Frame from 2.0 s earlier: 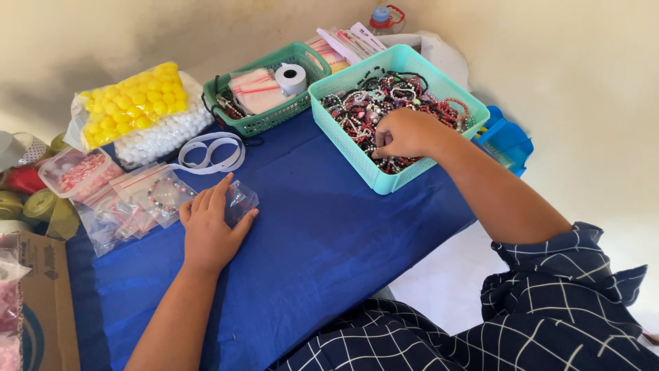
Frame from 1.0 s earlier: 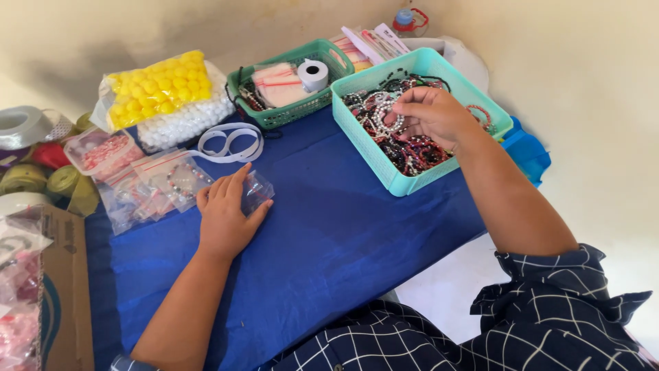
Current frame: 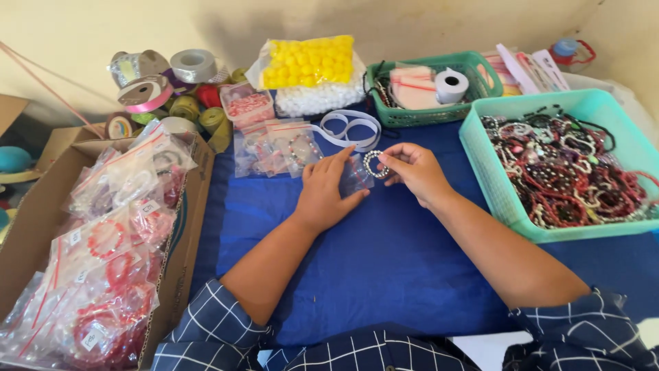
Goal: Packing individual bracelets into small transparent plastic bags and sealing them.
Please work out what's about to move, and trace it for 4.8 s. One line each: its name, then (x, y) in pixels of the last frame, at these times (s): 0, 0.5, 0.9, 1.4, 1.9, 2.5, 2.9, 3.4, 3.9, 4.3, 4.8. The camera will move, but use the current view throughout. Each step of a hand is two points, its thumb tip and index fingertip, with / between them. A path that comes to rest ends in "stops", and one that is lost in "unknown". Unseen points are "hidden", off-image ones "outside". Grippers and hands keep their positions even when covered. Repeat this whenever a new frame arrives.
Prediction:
white and silver beaded bracelet: (377, 164) (363, 172) (355, 176) (352, 174) (355, 176) (371, 193) (377, 202) (374, 218) (378, 219) (369, 211) (362, 203)
small clear zip bag: (357, 175) (353, 177) (353, 179) (352, 181) (355, 175) (369, 187) (374, 196) (372, 208) (376, 209) (367, 197) (360, 187)
left hand: (365, 195)/(351, 146) (363, 196)/(351, 147) (364, 195)/(352, 147) (363, 191)/(349, 142) (360, 197)/(345, 142) (351, 168)/(356, 169) (352, 172)/(356, 175) (354, 177)/(358, 179) (358, 179)/(359, 180) (349, 171)/(350, 171) (343, 168)/(344, 161)
right hand: (384, 157)/(383, 157) (371, 170)/(367, 165) (368, 175)/(369, 172) (369, 177)/(366, 172) (382, 159)/(376, 157) (385, 159)/(385, 147) (376, 166)/(378, 148) (366, 179)/(368, 149) (367, 179)/(370, 151) (375, 169)/(384, 141) (385, 159)/(397, 140)

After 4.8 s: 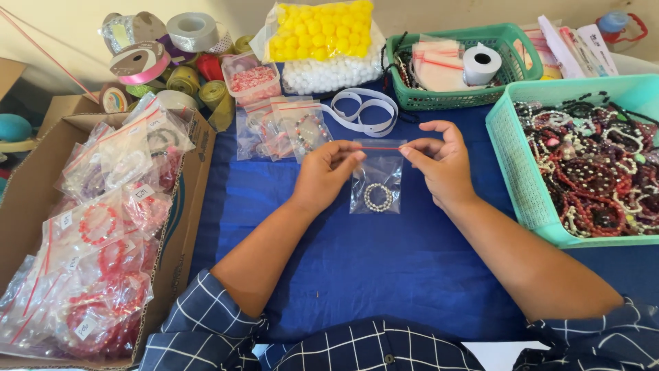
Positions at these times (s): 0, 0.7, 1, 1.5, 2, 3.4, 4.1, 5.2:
white and silver beaded bracelet: (378, 197) (309, 124) (316, 132) stops
small clear zip bag: (377, 178) (307, 111) (302, 120) stops
small clear zip bag: hidden hidden hidden hidden hidden (432, 68) (435, 70) (386, 144)
left hand: (359, 157)/(361, 150) (302, 119)/(286, 95) (294, 129)/(258, 84) (309, 125)/(299, 100) (358, 182)/(361, 140) (354, 182)/(356, 159) (354, 181)/(357, 160) (370, 175)/(368, 174)
right hand: (406, 149)/(422, 128) (407, 146)/(418, 133) (406, 147)/(417, 133) (404, 150)/(413, 139) (404, 145)/(408, 135) (450, 68)/(448, 64) (453, 65)/(452, 52) (373, 180)/(376, 170)

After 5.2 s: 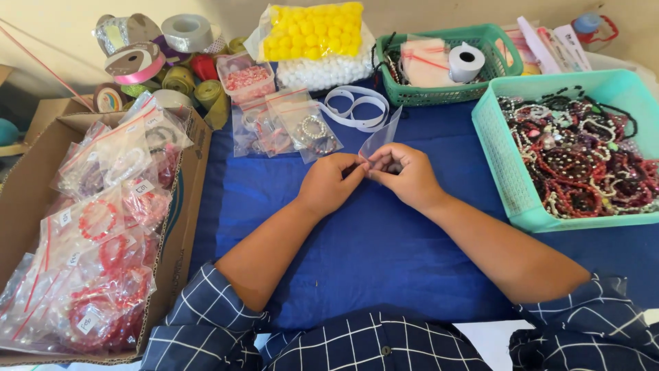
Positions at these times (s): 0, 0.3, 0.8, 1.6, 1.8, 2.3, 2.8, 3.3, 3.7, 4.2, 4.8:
small clear zip bag: (381, 137) (375, 138) (377, 142) (373, 145) (367, 150) (366, 147) (367, 166) (364, 162) stops
left hand: (367, 168)/(364, 167) (363, 167)/(363, 165) (364, 170)/(361, 167) (367, 167)/(366, 157) (355, 153)/(330, 117) (342, 144)/(334, 121) (377, 188)/(373, 137) (380, 181)/(368, 137) (378, 179)/(371, 140) (378, 181)/(364, 133) (375, 179)/(359, 131)
right hand: (369, 173)/(372, 163) (368, 172)/(368, 162) (371, 165)/(367, 160) (395, 154)/(382, 155) (394, 150)/(389, 154) (396, 145)/(386, 137) (372, 171)/(366, 160) (376, 167)/(374, 164) (379, 165)/(376, 161) (441, 155)/(443, 141) (593, 117)/(591, 114)

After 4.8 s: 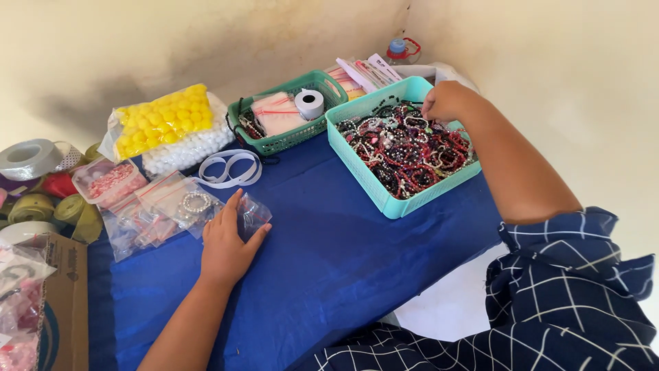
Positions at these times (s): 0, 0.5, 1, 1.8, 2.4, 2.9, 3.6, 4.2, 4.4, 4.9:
black cord bracelet: hidden hidden (423, 111) (424, 102) (420, 101) (395, 108) (298, 170) (278, 198) (277, 198) (274, 212)
left hand: (268, 228)/(237, 192) (269, 229)/(240, 192) (269, 230)/(239, 192) (267, 229)/(237, 191) (269, 230)/(239, 191) (272, 230)/(242, 191) (269, 227)/(239, 189) (269, 230)/(242, 190) (267, 230)/(241, 190) (271, 235)/(251, 193)
right hand: (425, 117)/(424, 116) (420, 122)/(423, 119) (417, 105)/(420, 108) (430, 74)/(421, 82) (421, 80)/(422, 96) (398, 90)/(384, 98) (300, 178)/(290, 158) (284, 215)/(274, 195) (288, 206)/(278, 188) (286, 203)/(277, 202)

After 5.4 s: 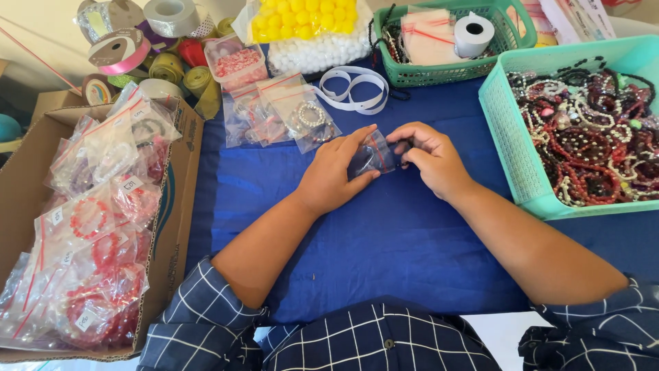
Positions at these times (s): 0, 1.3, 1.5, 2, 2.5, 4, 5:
small clear zip bag: (372, 155) (374, 156) (369, 154) (381, 151) (389, 176) (379, 189) (380, 191)
black cord bracelet: (381, 155) (374, 158) (367, 157) (379, 162) (391, 191) (380, 201) (380, 200)
left hand: (376, 177)/(373, 126) (378, 176)/(374, 124) (375, 172)/(367, 120) (377, 173)/(369, 125) (369, 157)/(373, 155) stops
right hand: (402, 153)/(392, 142) (397, 152)/(399, 145) (395, 158)/(386, 153) (411, 134)/(407, 129) (402, 144)/(403, 127) (388, 160)/(387, 152) (384, 159)/(394, 129)

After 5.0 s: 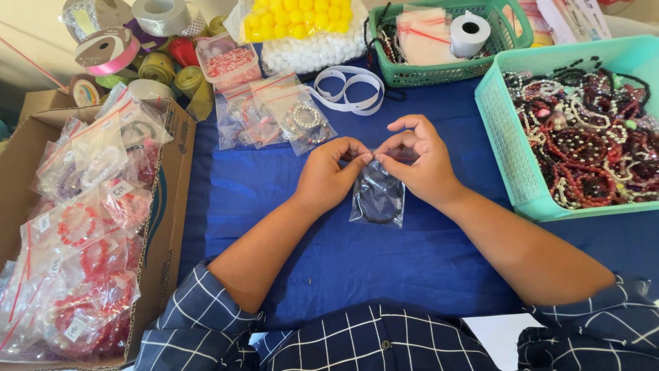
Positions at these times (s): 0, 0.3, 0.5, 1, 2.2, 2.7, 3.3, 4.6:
small clear zip bag: (378, 192) (369, 180) (366, 178) (366, 175) (259, 110) (268, 117) stops
black cord bracelet: (378, 201) (368, 192) (366, 190) (366, 188) (262, 118) (271, 124) stops
left hand: (368, 158)/(367, 158) (355, 149)/(353, 148) (353, 148)/(350, 147) (346, 141)/(353, 140) (266, 122)/(242, 84) (273, 110)/(262, 91) (348, 119)/(353, 100) (351, 98)/(357, 86)
right hand: (382, 159)/(392, 129) (393, 150)/(409, 120) (394, 148)/(413, 119) (398, 144)/(421, 126) (407, 132)/(418, 118) (409, 132)/(422, 117) (386, 131)/(393, 113) (436, 41)/(433, 36)

